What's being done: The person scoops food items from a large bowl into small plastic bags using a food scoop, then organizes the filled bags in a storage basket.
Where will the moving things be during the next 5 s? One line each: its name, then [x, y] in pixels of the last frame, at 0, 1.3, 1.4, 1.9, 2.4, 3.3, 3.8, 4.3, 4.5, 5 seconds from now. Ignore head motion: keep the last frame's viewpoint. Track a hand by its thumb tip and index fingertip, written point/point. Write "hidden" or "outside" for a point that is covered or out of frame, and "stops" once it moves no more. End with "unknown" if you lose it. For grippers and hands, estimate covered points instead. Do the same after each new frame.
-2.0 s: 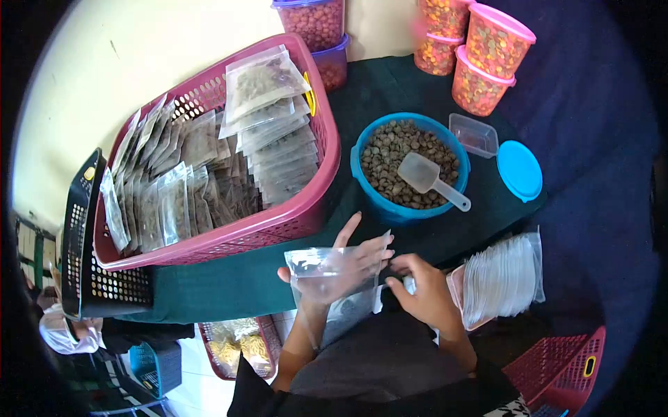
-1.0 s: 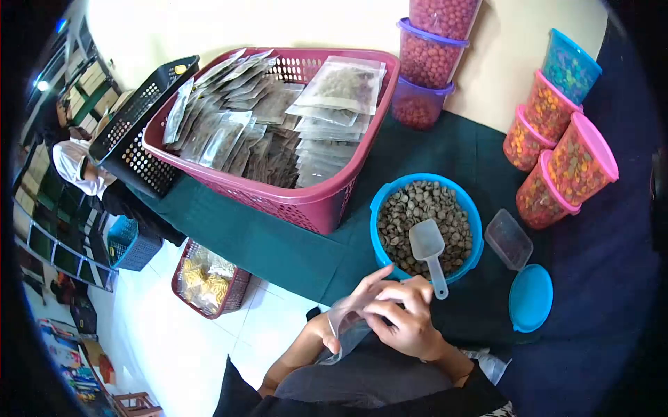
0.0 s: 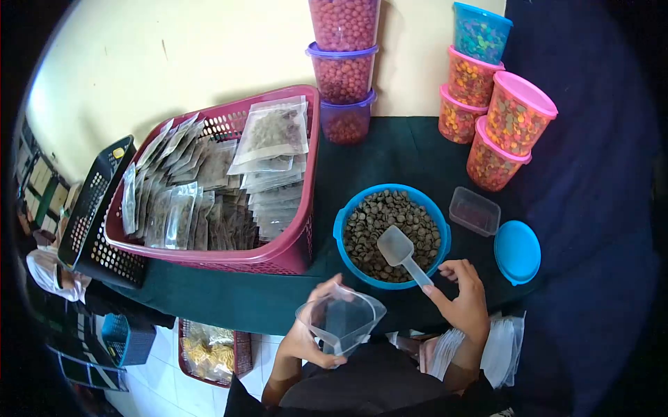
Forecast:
clear plastic zip bag: [340, 321] [323, 303] [327, 309] [345, 319] [365, 305] [348, 325] [340, 313] [351, 310] [352, 308] [342, 303]
translucent plastic food scoop: [400, 252] [382, 317] [383, 318] [342, 325] [353, 312] [337, 331] [349, 315] [346, 307] [348, 305] [341, 299]
left hand: [344, 363]/[341, 282] [368, 338]/[363, 273] [376, 343]/[378, 281] [382, 348]/[408, 305] [290, 311]/[266, 276] [311, 311]/[326, 302] [298, 315]/[307, 291] [328, 294]/[328, 293] [337, 306]/[332, 294] [334, 311]/[325, 285]
right hand: [430, 287]/[442, 277] [428, 310]/[428, 305] [411, 317]/[405, 310] [388, 343]/[376, 327] [390, 326]/[378, 318] [371, 337]/[362, 337] [382, 321]/[375, 320] [359, 316]/[361, 314] [354, 310]/[360, 310] [342, 298]/[351, 300]

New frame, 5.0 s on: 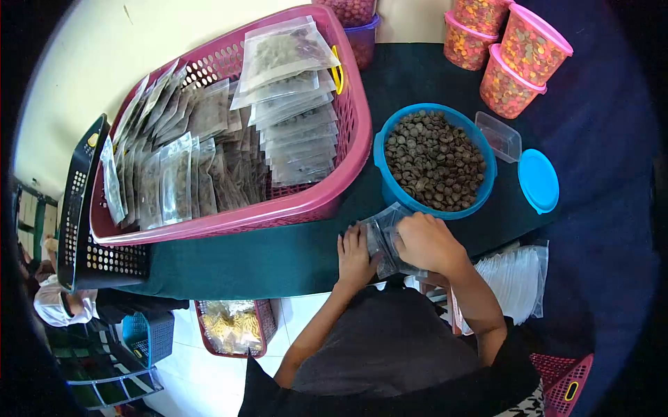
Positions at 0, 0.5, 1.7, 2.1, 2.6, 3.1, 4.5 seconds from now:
translucent plastic food scoop: [392, 240] [381, 242] [392, 248] [510, 169] [493, 166] [499, 160] [475, 169]
left hand: [374, 254]/[360, 226] [382, 260]/[375, 235] [401, 283]/[354, 213] [405, 280]/[356, 215] [414, 274]/[360, 213] [417, 268]/[358, 212] [411, 267]/[367, 212]
right hand: [398, 239]/[406, 239] [388, 244]/[397, 246] [414, 267]/[415, 255] [525, 168]/[524, 168] [488, 141]/[487, 134] [514, 161]/[512, 163] [512, 180]/[501, 187]

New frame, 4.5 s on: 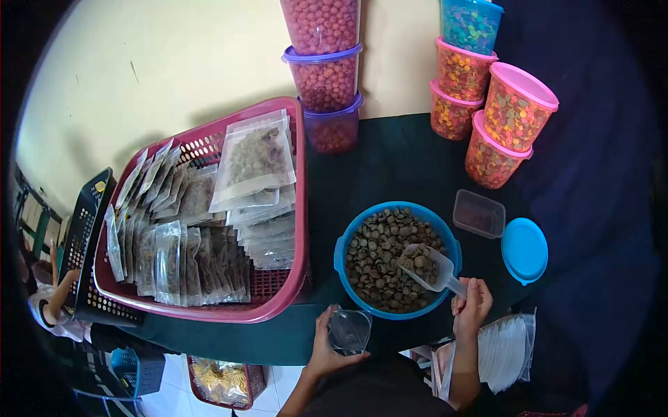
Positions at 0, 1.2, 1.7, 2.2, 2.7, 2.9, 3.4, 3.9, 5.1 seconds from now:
clear plastic zip bag: [350, 330] [352, 349] [356, 341] stops
translucent plastic food scoop: [433, 270] [350, 364] [453, 262] [439, 235] [430, 240] [423, 246] [428, 263] [374, 336] [410, 208]
left hand: [367, 356]/[327, 307] [365, 375]/[352, 325] [371, 364]/[341, 318] [372, 364]/[322, 316] [378, 361]/[324, 318] [378, 359]/[325, 318] [377, 358]/[326, 317] [372, 361]/[330, 313] [372, 364]/[326, 316]
right hand: [473, 278]/[460, 285] [360, 364]/[375, 369] [466, 252]/[485, 270] [428, 224]/[446, 227] [462, 204]/[461, 224] [458, 215]/[455, 235] [476, 237]/[467, 257] [406, 309]/[423, 326] [425, 195]/[445, 198]

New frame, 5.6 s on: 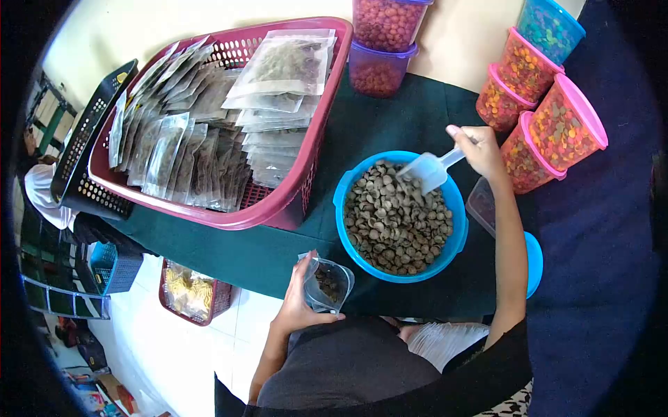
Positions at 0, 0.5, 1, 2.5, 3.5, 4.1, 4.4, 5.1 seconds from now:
clear plastic zip bag: [325, 285] [324, 285] [323, 286] [307, 286] [301, 271] [302, 293] [314, 288] [294, 275]
translucent plastic food scoop: [429, 171] [423, 192] [407, 214] [413, 234] [303, 267] [352, 261] [315, 263] [419, 166]
right hand: [450, 131]/[461, 150] [441, 147]/[453, 169] [422, 172]/[432, 190] [432, 213]/[439, 235] [310, 285]/[319, 286] [314, 267]/[327, 268] [326, 253]/[343, 258] [438, 165]/[442, 159]

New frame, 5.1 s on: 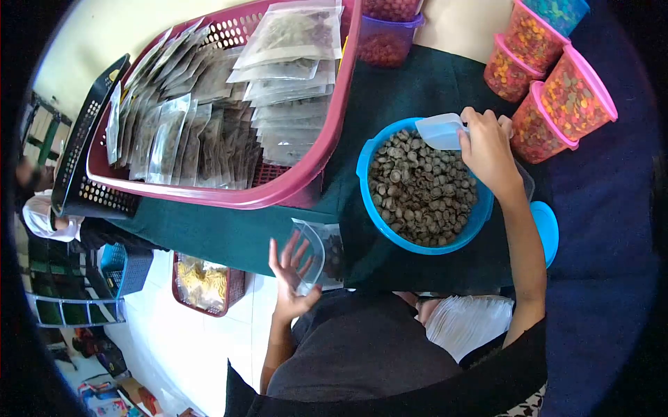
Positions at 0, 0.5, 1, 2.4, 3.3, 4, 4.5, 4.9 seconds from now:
clear plastic zip bag: [318, 255] [308, 251] [325, 251] [335, 259] [333, 258] [299, 250] [323, 253] [337, 256]
translucent plastic food scoop: [444, 131] [448, 129] [420, 142] [398, 226] [372, 243] [480, 174] [481, 197] [466, 200]
left hand: [321, 287]/[275, 239] [298, 280]/[274, 240] [340, 286]/[288, 240] [323, 273]/[329, 249] [333, 303]/[322, 248] [251, 258]/[255, 234] [278, 279]/[297, 244] [327, 279]/[337, 248]
right hand: [463, 131]/[468, 124] [468, 129]/[470, 121] [438, 140]/[436, 132] [421, 208]/[428, 214] [398, 239]/[405, 240] [504, 182]/[506, 175] [500, 186]/[500, 186] [489, 186]/[487, 188]

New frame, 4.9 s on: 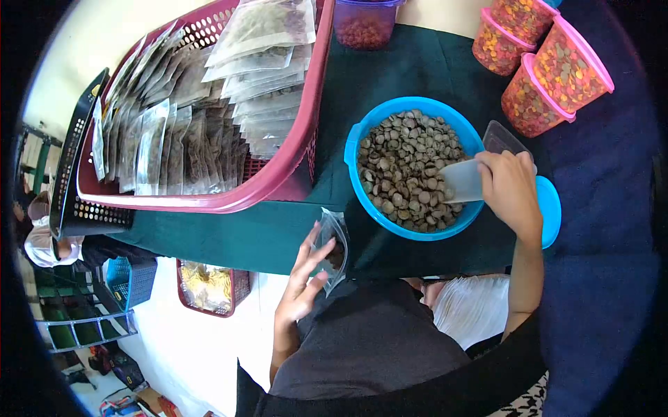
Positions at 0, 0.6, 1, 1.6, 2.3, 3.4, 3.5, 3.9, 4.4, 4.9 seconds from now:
clear plastic zip bag: [332, 250] [334, 251] [327, 252] [326, 252] [334, 251] [330, 256] [333, 256] [321, 254] [297, 243] [291, 245]
translucent plastic food scoop: [463, 180] [412, 176] [441, 179] [417, 172] [429, 163] [362, 255] [356, 276] [417, 214] [454, 164] [435, 156]
left hand: [323, 275]/[331, 241] [326, 273]/[315, 243] [314, 269]/[308, 244] [312, 269]/[308, 245] [321, 266]/[316, 245] [336, 272]/[331, 251] [337, 276]/[333, 255] [336, 302]/[297, 244] [274, 255]/[262, 235] [271, 250]/[260, 234]
right hand: [486, 164]/[485, 166] [435, 165]/[431, 165] [466, 170]/[464, 171] [436, 164]/[433, 159] [444, 155]/[436, 150] [384, 250]/[386, 237] [377, 270]/[381, 261] [450, 211]/[453, 203] [480, 156]/[479, 152] [458, 154]/[464, 138]

